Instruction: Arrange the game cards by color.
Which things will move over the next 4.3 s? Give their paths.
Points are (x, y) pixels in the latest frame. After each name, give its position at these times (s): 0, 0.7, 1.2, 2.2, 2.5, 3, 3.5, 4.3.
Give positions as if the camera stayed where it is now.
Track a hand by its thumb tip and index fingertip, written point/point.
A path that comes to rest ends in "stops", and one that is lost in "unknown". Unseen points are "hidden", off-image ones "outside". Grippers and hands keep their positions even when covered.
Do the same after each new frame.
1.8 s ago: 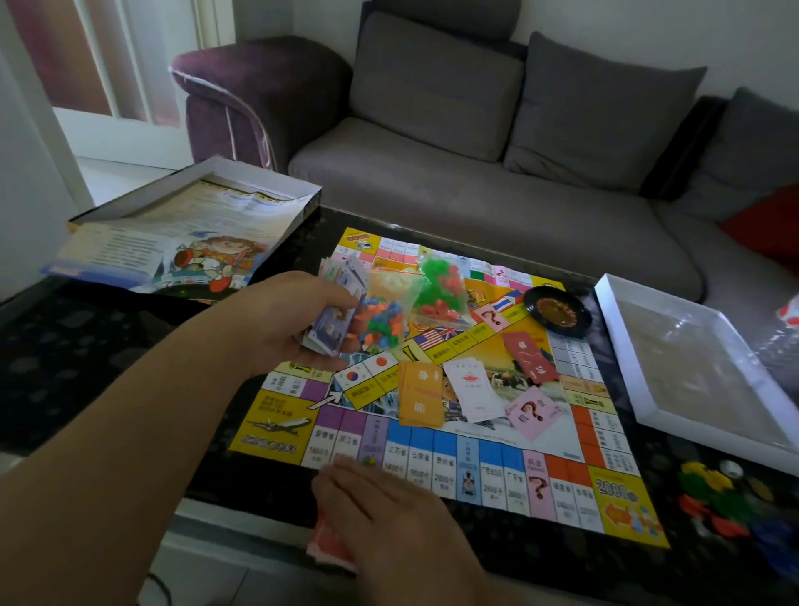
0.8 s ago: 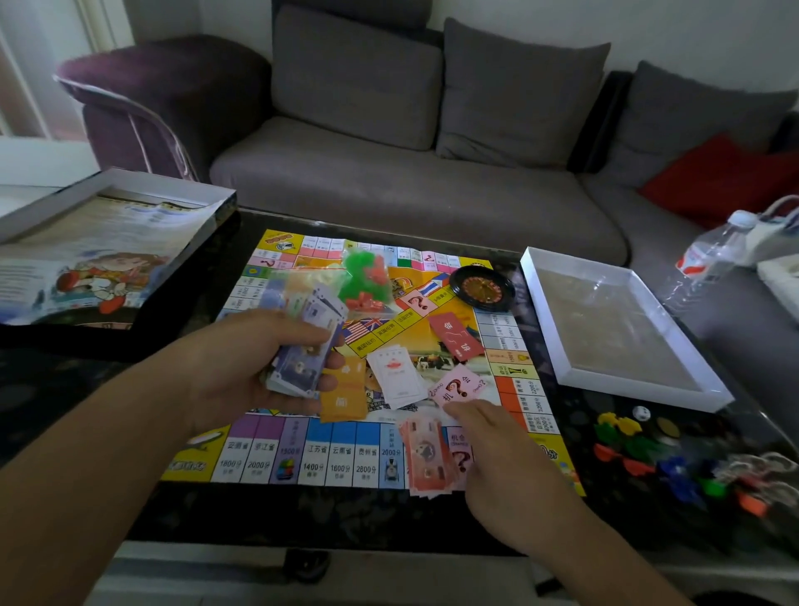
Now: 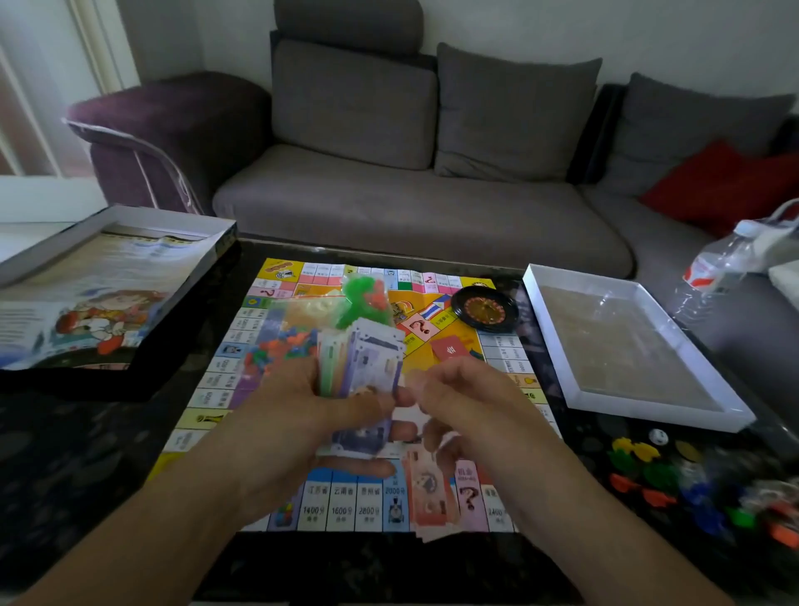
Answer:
mixed-color stack of play money: (362, 385) (399, 406) (405, 398) (397, 394) (391, 393) (390, 395) (369, 388) (417, 424)
indigo play money bundle: hidden hidden hidden hidden hidden (439, 407) (530, 487) (515, 509)
left hand: (393, 398)/(400, 373) (421, 406)/(442, 383) (411, 388)/(429, 374) (410, 383)/(416, 367) (413, 389)/(409, 357) (410, 393)/(416, 374) (400, 386)/(399, 364) (449, 419)/(458, 403)
right hand: (402, 383)/(413, 396) (440, 379)/(435, 391) (439, 378)/(440, 393) (442, 378)/(427, 377) (438, 382)/(421, 379) (430, 385)/(423, 385) (528, 473)/(526, 481) (442, 414)/(451, 421)

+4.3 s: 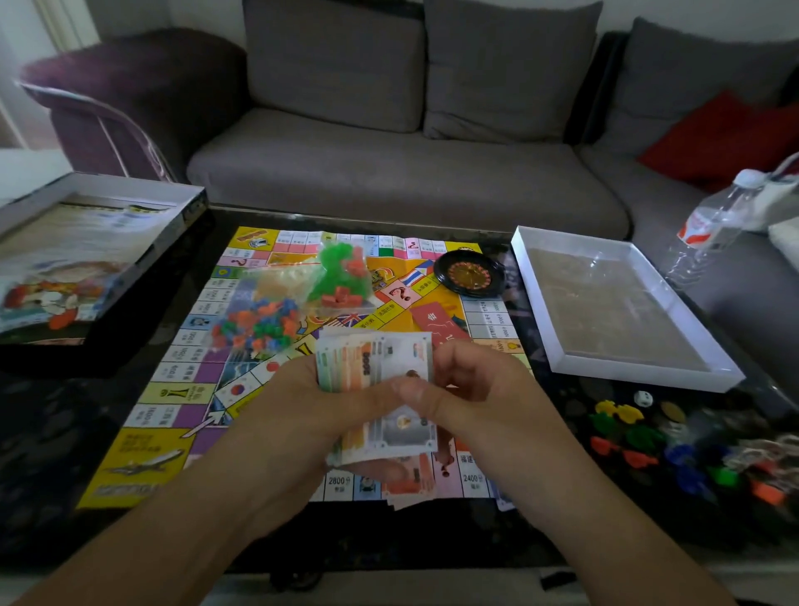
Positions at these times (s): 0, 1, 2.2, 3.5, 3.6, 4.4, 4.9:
mixed-color stack of play money: (375, 392) (355, 389) (380, 392) (144, 314) (112, 300) (260, 344) (339, 363)
gray play money bundle: (406, 392) (558, 454) hidden (551, 458) stops
orange play money bundle: hidden (379, 405) (416, 395) (248, 409) (186, 466) (143, 493) (143, 493)
green play money bundle: hidden hidden hidden (154, 315) (118, 299) (283, 345) (381, 367)
left hand: (409, 385)/(420, 368) (396, 397)/(392, 369) (407, 403)/(415, 385) (193, 301)/(199, 289) (143, 276)/(155, 271) (296, 354)/(312, 324) (359, 363)/(371, 335)
right hand: (403, 380)/(412, 387) (558, 444)/(572, 451) (416, 399)/(402, 371) (307, 392)/(299, 405) (241, 438)/(243, 429) (326, 318)/(320, 340) (384, 347)/(369, 341)

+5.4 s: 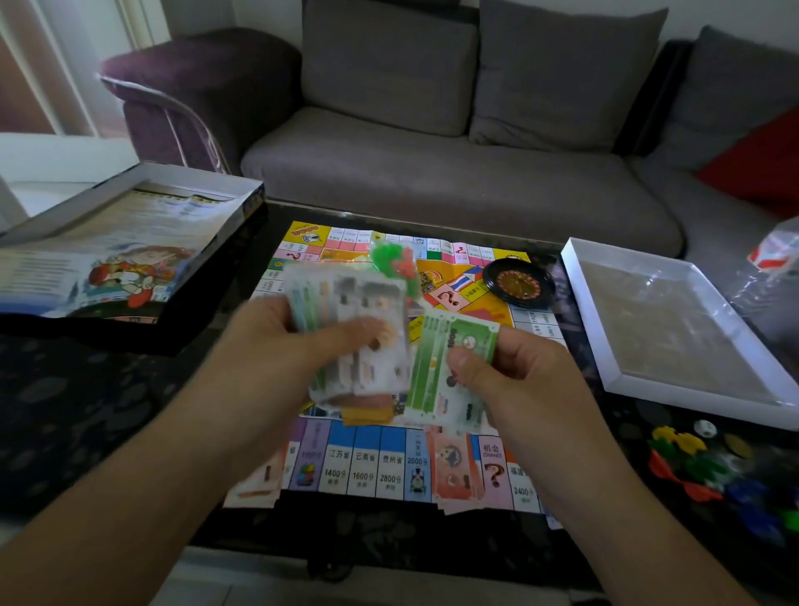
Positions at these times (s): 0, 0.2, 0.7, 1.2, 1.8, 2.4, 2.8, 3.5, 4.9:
mixed-color stack of play money: (352, 334) (276, 292) (293, 306) (282, 296) (375, 357) (401, 359) (400, 355) (390, 362) (434, 391)
green play money bundle: (452, 371) (374, 429) (302, 465) (312, 471) stops
gray play money bundle: (380, 335) (306, 292) (319, 307) (310, 298) (409, 367) (450, 364) (451, 364) (449, 368) hidden
left hand: (371, 333)/(373, 311) (300, 284)/(299, 268) (317, 300)/(320, 285) (304, 287)/(307, 270) (398, 356)/(404, 334) (406, 354)/(412, 329) (410, 349)/(415, 326) (425, 363)/(434, 344) (460, 387)/(469, 374)
right hand: (449, 352)/(434, 359) (363, 410)/(370, 410) (291, 439)/(320, 394) (357, 451)/(350, 427) (408, 345)/(403, 343) (450, 348)/(441, 342) (450, 354)/(437, 348) (439, 355)/(435, 363) (476, 383)/(481, 397)

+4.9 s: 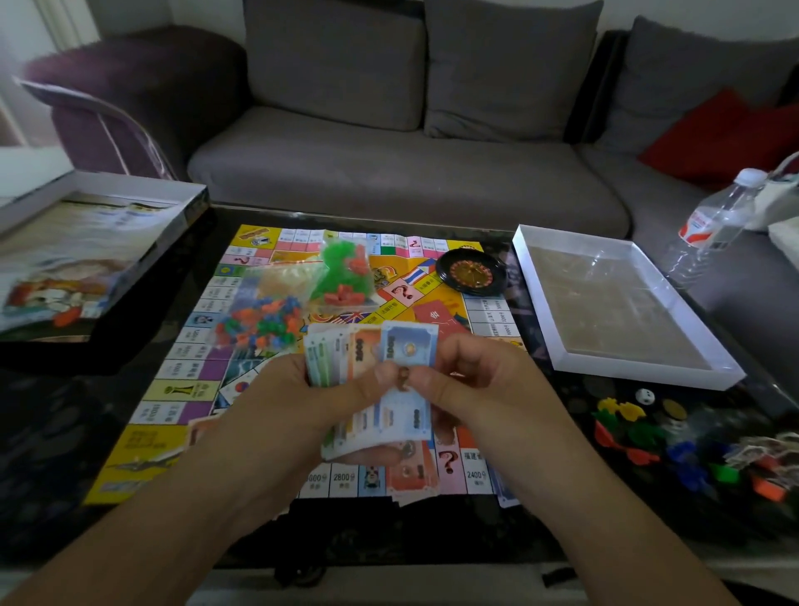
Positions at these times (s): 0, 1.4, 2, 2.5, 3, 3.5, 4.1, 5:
mixed-color stack of play money: (370, 385) (202, 301) (200, 303) (190, 294) (314, 347) (308, 348) (337, 368) (335, 371)
light blue play banknote: (407, 380) (121, 470) stops
orange play banknote: hidden (162, 301) (271, 411) (170, 480) stops
few gray play banknotes: hidden hidden (184, 307) (124, 296) (325, 349) (486, 339) (560, 473) (560, 473)
indigo play banknote: hidden hidden hidden hidden hidden (327, 354) (357, 375) (515, 455)
left hand: (392, 378)/(404, 365) (234, 298)/(246, 280) (235, 295)/(247, 282) (223, 290)/(235, 273) (321, 334)/(342, 316) (344, 346)/(354, 325) (373, 372)/(379, 344) (363, 368)/(371, 347)
right hand: (412, 373)/(418, 386) (306, 357)/(295, 382) (292, 395)/(300, 434) (265, 395)/(286, 447) (360, 325)/(368, 349) (479, 323)/(479, 328) (528, 393)/(562, 417) (514, 427)/(525, 441)

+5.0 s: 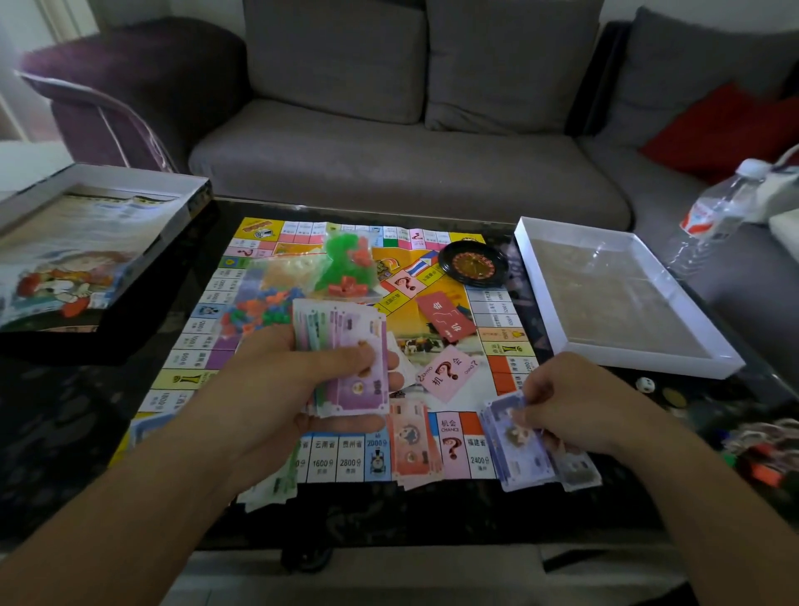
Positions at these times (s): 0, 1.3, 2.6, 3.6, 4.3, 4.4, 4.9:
mixed-color stack of play money: (343, 357) (369, 374) (309, 336) (364, 375) (351, 371) (358, 372) (366, 382)
purple play money bundle: (361, 360) (417, 379) (483, 347) (461, 457) stops
indigo play banknote: hidden hidden (333, 339) (390, 386) (523, 441) (509, 456) (509, 456)
purple play banknote: hidden hidden hidden hidden (371, 372) (376, 375) (459, 379)
left hand: (371, 354)/(378, 334) (395, 373)/(397, 352) (343, 340)/(344, 320) (396, 383)/(399, 355) (379, 373)/(388, 355) (387, 377)/(392, 359) (394, 369)/(405, 363)
right hand: (518, 414)/(528, 427) (407, 356)/(396, 352) (473, 333)/(484, 348) (406, 356)/(416, 383) (515, 410)/(532, 425) (512, 393)/(531, 401) (457, 361)/(457, 379)

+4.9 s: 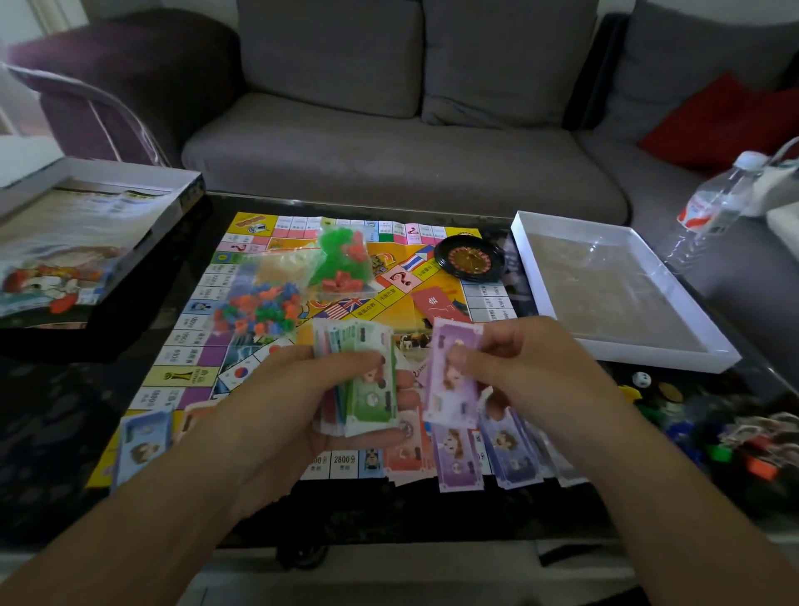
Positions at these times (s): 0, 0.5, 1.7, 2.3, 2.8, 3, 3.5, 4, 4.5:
mixed-color stack of play money: (358, 377) (348, 371) (376, 373) (355, 364) (214, 305) (238, 310) (324, 357) (352, 355) (353, 349)
purple play banknote: (453, 374) (458, 459) stops
green play money bundle: (371, 375) (364, 376) (425, 383) (389, 369) (254, 441) (249, 451) (261, 473) stops
left hand: (387, 364)/(398, 359) (381, 374)/(387, 352) (383, 369)/(391, 339) (369, 358)/(376, 335) (249, 294)/(252, 283) (269, 301)/(274, 291) (353, 363)/(362, 337) (360, 351)/(369, 324) (344, 341)/(361, 324)
right hand: (451, 356)/(451, 374) (446, 406)/(466, 404) (417, 358)/(404, 351) (390, 349)/(374, 334) (248, 429)/(263, 410) (243, 438)/(277, 379) (355, 331)/(370, 358) (384, 331)/(372, 333) (395, 326)/(383, 319)

